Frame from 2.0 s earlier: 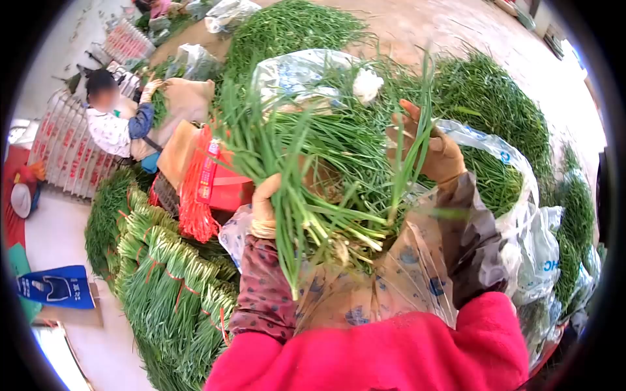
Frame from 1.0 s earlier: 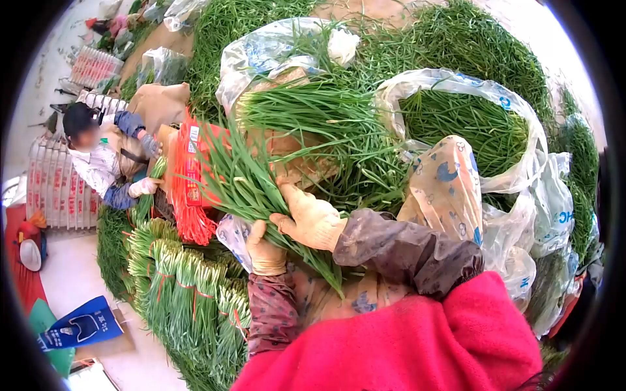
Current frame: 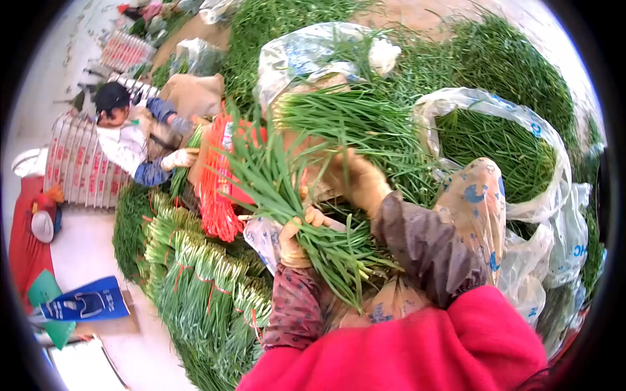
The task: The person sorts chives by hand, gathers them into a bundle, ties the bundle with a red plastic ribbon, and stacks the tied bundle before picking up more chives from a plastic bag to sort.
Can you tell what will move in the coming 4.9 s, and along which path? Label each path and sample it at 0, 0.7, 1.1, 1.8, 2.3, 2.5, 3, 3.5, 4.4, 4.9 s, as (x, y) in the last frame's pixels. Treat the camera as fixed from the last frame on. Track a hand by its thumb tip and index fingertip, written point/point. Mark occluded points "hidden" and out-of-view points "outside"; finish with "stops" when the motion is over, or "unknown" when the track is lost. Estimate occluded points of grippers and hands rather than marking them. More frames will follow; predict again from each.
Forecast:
bunch of green chives: (289, 203) (295, 203) (300, 200) (256, 127) (290, 139) (274, 130) (326, 137) (409, 215) (331, 243) (338, 262)
left hand: (294, 220)/(304, 220) (298, 213)/(309, 191) (299, 215)/(325, 190) (249, 190)/(295, 162) (281, 161)/(286, 146) (293, 152)/(299, 138) (341, 241)/(335, 206) (342, 223)/(389, 192) (327, 291)/(341, 266) (323, 320)/(315, 267)
right hand: (349, 152)/(338, 154) (378, 112)/(369, 121) (341, 234)/(341, 219) (263, 197)/(259, 117) (310, 186)/(310, 145) (288, 170)/(268, 125) (309, 138)/(310, 120) (386, 227)/(383, 195) (371, 209)/(390, 146) (400, 176)/(397, 165)

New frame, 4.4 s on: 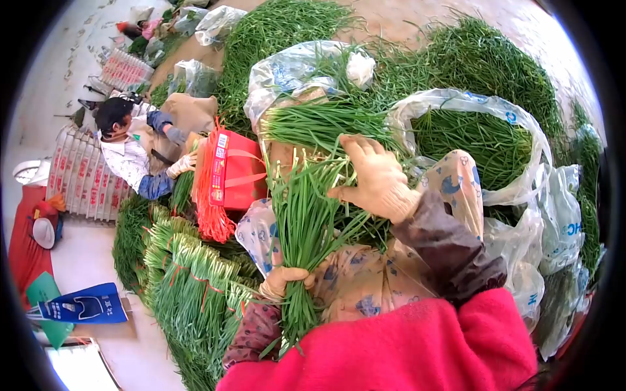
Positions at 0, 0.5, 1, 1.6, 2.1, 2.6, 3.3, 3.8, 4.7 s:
bunch of green chives: (305, 225) (318, 250) (315, 253) (309, 246) (297, 237) (304, 238) (303, 242) (310, 240) (324, 246)
left hand: (305, 273)/(319, 253) (305, 304)/(297, 256) (308, 296)/(286, 245) (306, 297)/(301, 265) (303, 287)/(298, 269) (304, 281)/(300, 259) (302, 288)/(298, 262) (301, 287)/(301, 261) (297, 292)/(305, 277)
right hand: (336, 191)/(349, 137) (374, 172)/(371, 163) (326, 217)/(333, 186) (388, 129)/(379, 131) (314, 227)/(334, 213) (336, 289)/(335, 290) (319, 201)/(321, 198) (354, 190)/(358, 173) (348, 218)/(332, 209)

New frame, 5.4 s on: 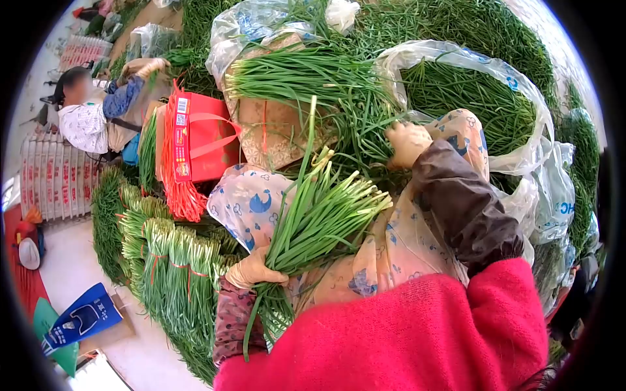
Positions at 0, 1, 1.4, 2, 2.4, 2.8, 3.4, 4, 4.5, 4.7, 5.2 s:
bunch of green chives: (313, 220) (285, 218) (308, 237) (311, 229) (310, 232) (302, 237) (294, 237) (286, 234) (288, 234) (289, 235) (274, 232)
left hand: (287, 279)/(294, 256) (291, 276)/(289, 241) (317, 293)/(310, 267) (311, 294)/(308, 270) (305, 295)/(305, 273) (297, 297)/(300, 276) (293, 298)/(300, 277) (290, 300)/(301, 279) (286, 300)/(300, 281) stops
right hand: (385, 160)/(390, 140) (300, 206)/(295, 213) (307, 160)/(305, 158) (366, 207)/(367, 161) (337, 161)/(329, 145) (353, 179)/(331, 148) (328, 115)/(324, 113) (337, 210)/(333, 198) (341, 189)/(330, 174) (356, 139)/(353, 130) (339, 218)/(332, 206)

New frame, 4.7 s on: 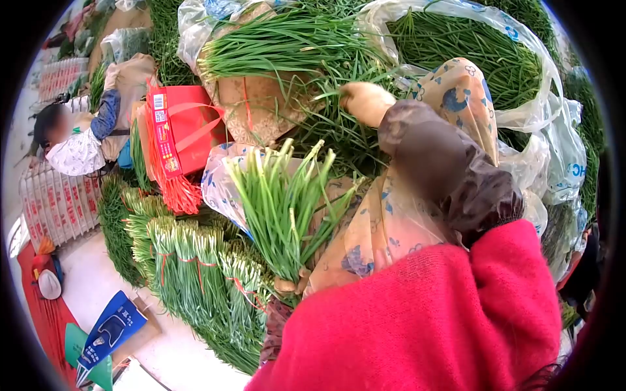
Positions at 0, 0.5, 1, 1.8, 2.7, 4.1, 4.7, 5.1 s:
bunch of green chives: (286, 215) (269, 215) (269, 215) hidden (269, 216) (330, 179) (339, 188) (325, 198)
right hand: (344, 102)/(340, 94) (333, 194)/(326, 180) (301, 179)/(318, 176) (298, 204)/(300, 197) (301, 231)/(306, 232) (309, 114)/(280, 123) (334, 101)/(302, 124) (368, 162)/(340, 146)

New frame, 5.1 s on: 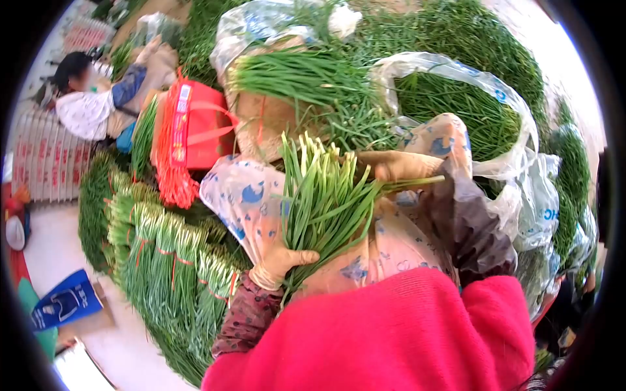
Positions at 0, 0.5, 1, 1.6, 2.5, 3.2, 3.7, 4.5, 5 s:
bunch of green chives: (323, 207) (300, 212) (302, 221) (300, 220) (300, 217) (305, 214) (303, 215) (308, 215) (300, 222)
left hand: (318, 257)/(311, 219) (309, 249)/(298, 220) (291, 231)/(276, 212) (283, 233)/(278, 216) (296, 243)/(284, 219) (297, 238)/(283, 220) (305, 244)/(293, 213) (301, 243)/(293, 223) (299, 240)/(298, 223)
right hand: (368, 176)/(343, 166) (371, 145)/(369, 112) (320, 191)/(315, 185) (391, 158)/(395, 131) (294, 156)/(284, 153) (344, 180)/(333, 146) (320, 195)/(317, 180) (381, 138)/(383, 126) (325, 222)/(315, 218)

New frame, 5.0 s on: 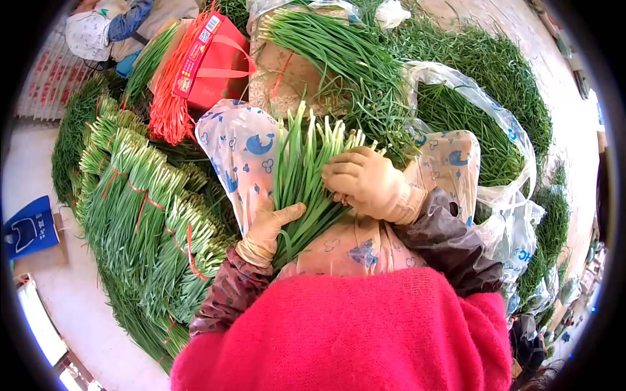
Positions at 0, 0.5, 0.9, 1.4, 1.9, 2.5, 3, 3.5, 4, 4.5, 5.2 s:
bunch of green chives: (308, 186) (340, 185) (331, 184) (320, 187) (335, 186) (323, 191) (340, 182) (370, 183) (367, 188) (360, 197) (362, 201)
left hand: (301, 205)/(300, 187) (325, 239)/(320, 193) (318, 243)/(315, 196) (314, 209)/(313, 191) (319, 244)/(316, 200) (306, 245)/(304, 199) (315, 246)/(304, 177) (369, 224)/(369, 172) (370, 219)/(375, 176) (363, 220)/(366, 181) (369, 214)/(381, 173)
right hand: (338, 192)/(331, 185) (395, 95)/(389, 95) (431, 91)/(423, 93) (334, 207)/(321, 205) (427, 72)/(421, 71) (401, 188)/(365, 146) (389, 173)/(351, 102) (425, 152)/(367, 119) (445, 100)/(436, 94) (381, 122)/(381, 115) (382, 138)/(356, 139)

